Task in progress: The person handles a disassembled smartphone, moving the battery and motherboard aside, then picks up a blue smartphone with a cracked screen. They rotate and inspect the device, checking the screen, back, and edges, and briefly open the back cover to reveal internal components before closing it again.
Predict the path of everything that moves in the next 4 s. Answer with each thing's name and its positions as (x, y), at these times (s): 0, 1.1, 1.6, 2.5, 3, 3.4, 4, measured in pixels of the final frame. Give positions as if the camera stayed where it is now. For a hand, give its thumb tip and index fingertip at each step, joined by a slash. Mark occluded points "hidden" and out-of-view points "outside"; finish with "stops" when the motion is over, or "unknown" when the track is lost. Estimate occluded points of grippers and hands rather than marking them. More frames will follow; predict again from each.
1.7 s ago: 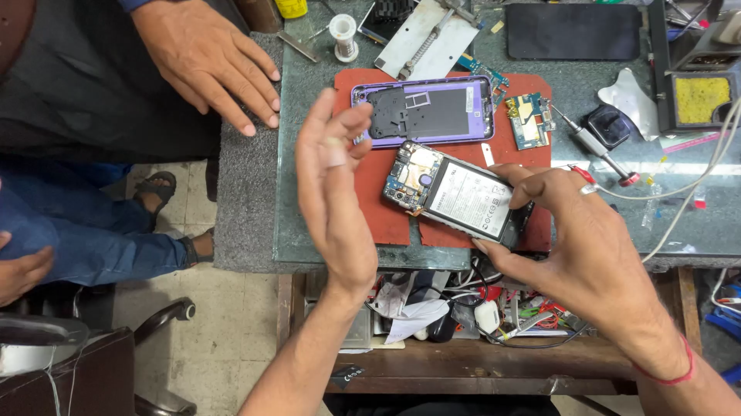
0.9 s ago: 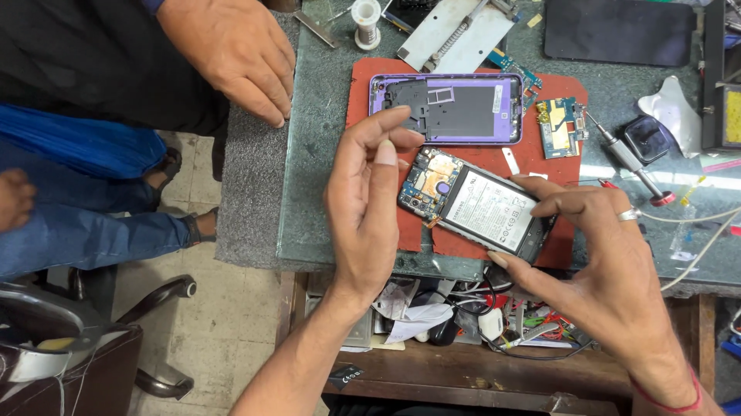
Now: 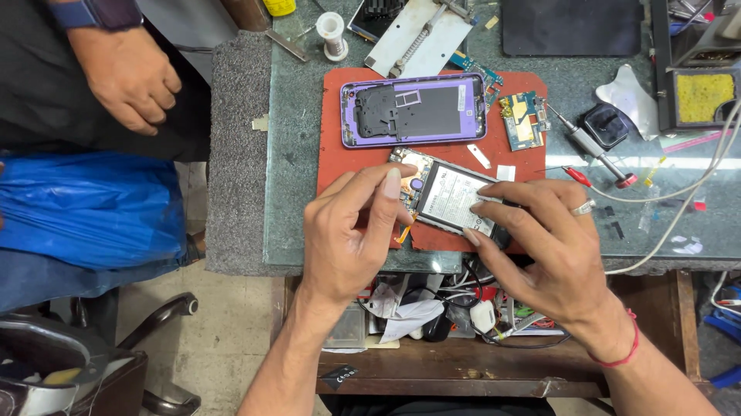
disassembled phone chassis with battery: (449, 198) (454, 201) (451, 201) (412, 112) (403, 111) (404, 109) (416, 76)
purple phone back cover: (413, 111) (413, 111) (413, 111) (413, 111) (386, 144) (388, 140) (401, 103)
left hand: (394, 181)/(408, 173) (392, 176)/(402, 158) (350, 160)/(339, 119) (331, 203)/(330, 181) (258, 201)/(254, 214) (267, 218)/(255, 233) (264, 210)/(259, 219)
right hand: (477, 232)/(481, 208) (466, 250)/(485, 202) (464, 242)/(499, 188) (422, 153)/(453, 70) (418, 151)/(421, 65) (418, 155)/(420, 52) (418, 120)/(449, 26)

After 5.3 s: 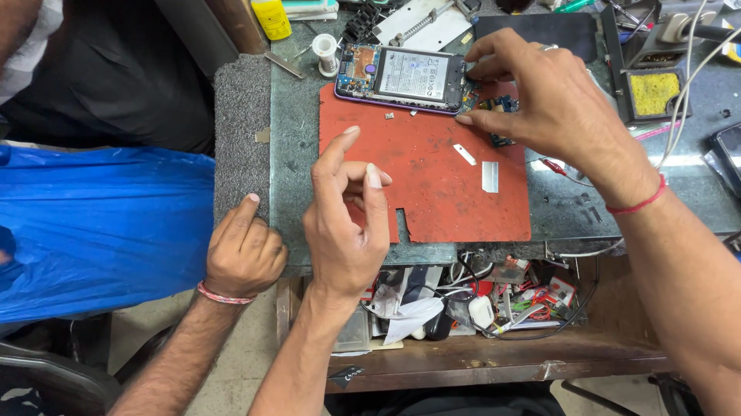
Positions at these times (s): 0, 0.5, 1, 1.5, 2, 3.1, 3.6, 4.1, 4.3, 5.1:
teal L-shaped motherboard: (478, 95) (482, 81) (500, 66) (524, 99) stops
left hand: (270, 224)/(262, 236) (270, 216)/(261, 231) (271, 220)/(261, 235) (271, 220)/(261, 235) (355, 187)/(279, 168) (374, 174)/(347, 148) (374, 175)/(352, 147) (376, 176)/(352, 146) (371, 180)/(347, 149) (253, 231)/(303, 275)
right hand: (463, 121)/(477, 57) (496, 117)/(522, 34) (520, 93)/(571, 38) (520, 120)/(572, 71) (436, 281)/(432, 270) (440, 296)/(429, 282) (433, 301)/(440, 288) (438, 290)/(445, 274) (437, 290)/(441, 275) (439, 281)/(434, 268)

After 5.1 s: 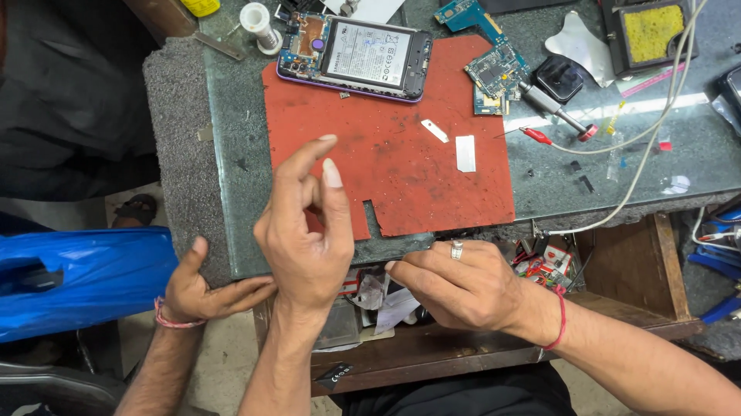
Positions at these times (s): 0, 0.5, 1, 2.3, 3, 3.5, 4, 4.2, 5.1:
teal L-shaped motherboard: (496, 58) (496, 58) (496, 58) (429, 142) (416, 158) (416, 161) (414, 156) (414, 155) (428, 131)
left hand: (221, 229)/(274, 271) (334, 178)/(329, 149) (337, 172)/(306, 125) (325, 165)/(310, 122) (350, 177)/(323, 121) (358, 174)/(343, 133) (360, 174)/(347, 134) (359, 174)/(343, 129) (340, 164)/(312, 119)
right hand: (405, 272)/(394, 262) (415, 267)/(403, 259) (437, 244)/(425, 230) (446, 187)/(456, 93) (429, 200)/(431, 124) (430, 205)/(426, 148) (424, 201)/(395, 162) (421, 206)/(395, 162) (433, 184)/(446, 133)

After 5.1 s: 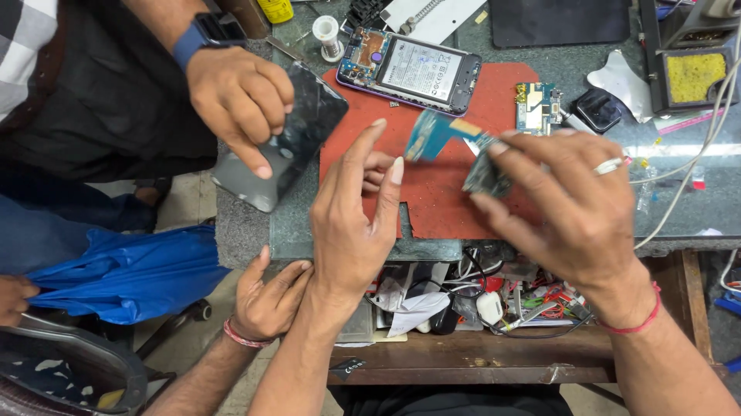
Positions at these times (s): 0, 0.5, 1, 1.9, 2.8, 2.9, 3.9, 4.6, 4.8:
teal L-shaped motherboard: (476, 148) (552, 85) (546, 91) stops
blue smartphone with cracked screen: (284, 139) (332, 146) (333, 148) (497, 143) (449, 179) (439, 170) (400, 185) stops
left hand: (397, 166)/(379, 122) (364, 183)/(325, 142) (361, 177)/(308, 115) (439, 120)/(417, 74) (442, 209)/(457, 135) (433, 202)/(442, 130) (319, 141)/(411, 101) (312, 145)/(407, 100) (315, 145)/(415, 119)
right hand: (477, 195)/(498, 150) (558, 125)/(589, 96) (606, 148)/(622, 123) (518, 193)/(498, 169) (505, 237)/(473, 178) (488, 255)/(473, 173) (457, 258)/(448, 202) stops

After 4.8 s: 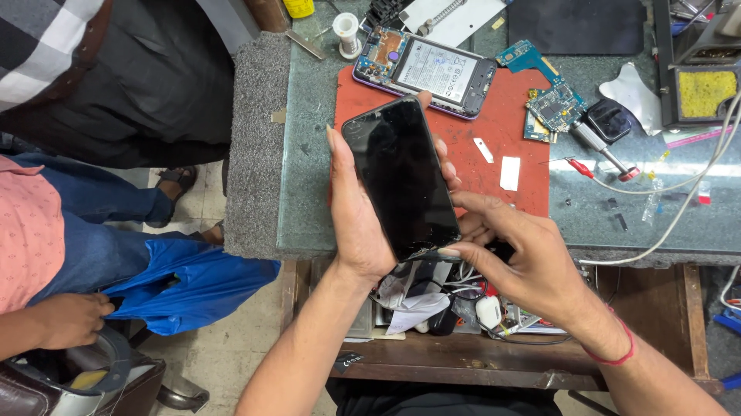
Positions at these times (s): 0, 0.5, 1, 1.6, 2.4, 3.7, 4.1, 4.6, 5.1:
blue smartphone with cracked screen: (402, 178) (417, 178) (416, 165) (412, 170) (422, 158) (432, 158) (427, 161) (422, 161) (416, 168)
left hand: (322, 134)/(422, 114) (347, 139)/(439, 135) (338, 134)/(433, 119) (342, 132)/(406, 98) (384, 157)/(358, 78) (373, 138)/(415, 81) (345, 130)/(430, 103) (345, 131)/(427, 106) (343, 136)/(419, 113)
right hand: (453, 253)/(452, 200) (455, 259)/(469, 211) (464, 246)/(464, 190) (472, 236)/(466, 191) (462, 243)/(499, 181) (459, 234)/(503, 191) (455, 237)/(498, 194) (451, 239)/(491, 191) (447, 248)/(479, 199)

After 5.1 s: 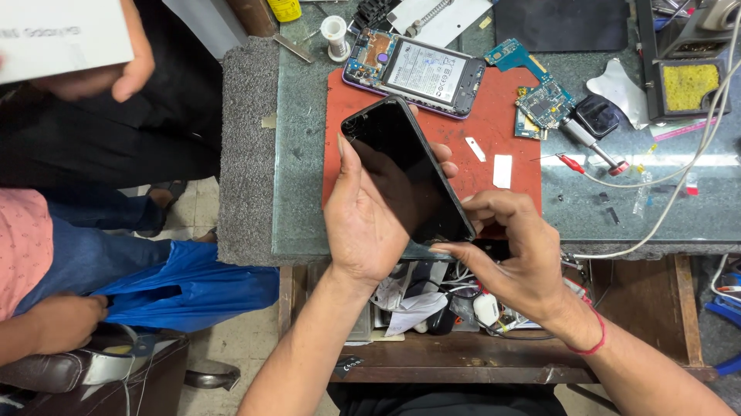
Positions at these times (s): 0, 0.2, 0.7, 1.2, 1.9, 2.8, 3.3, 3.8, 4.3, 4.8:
blue smartphone with cracked screen: (409, 171) (410, 170) (411, 175) (421, 182) (424, 185) (438, 163) (425, 162) (389, 158) (362, 159) (361, 162)
left hand: (335, 142)/(410, 117) (354, 150)/(411, 124) (424, 179)/(411, 124) (440, 190)/(426, 160) (445, 187)/(436, 165) (382, 160)/(466, 131) (364, 151)/(456, 134) (327, 158)/(397, 118) (301, 165)/(356, 116) (296, 163)/(362, 117)
right hand: (442, 249)/(472, 200) (444, 248)/(464, 203) (451, 246)/(468, 208) (463, 238)/(467, 222) (465, 232)/(466, 224) (443, 253)/(450, 218) (440, 245)/(435, 213) stops

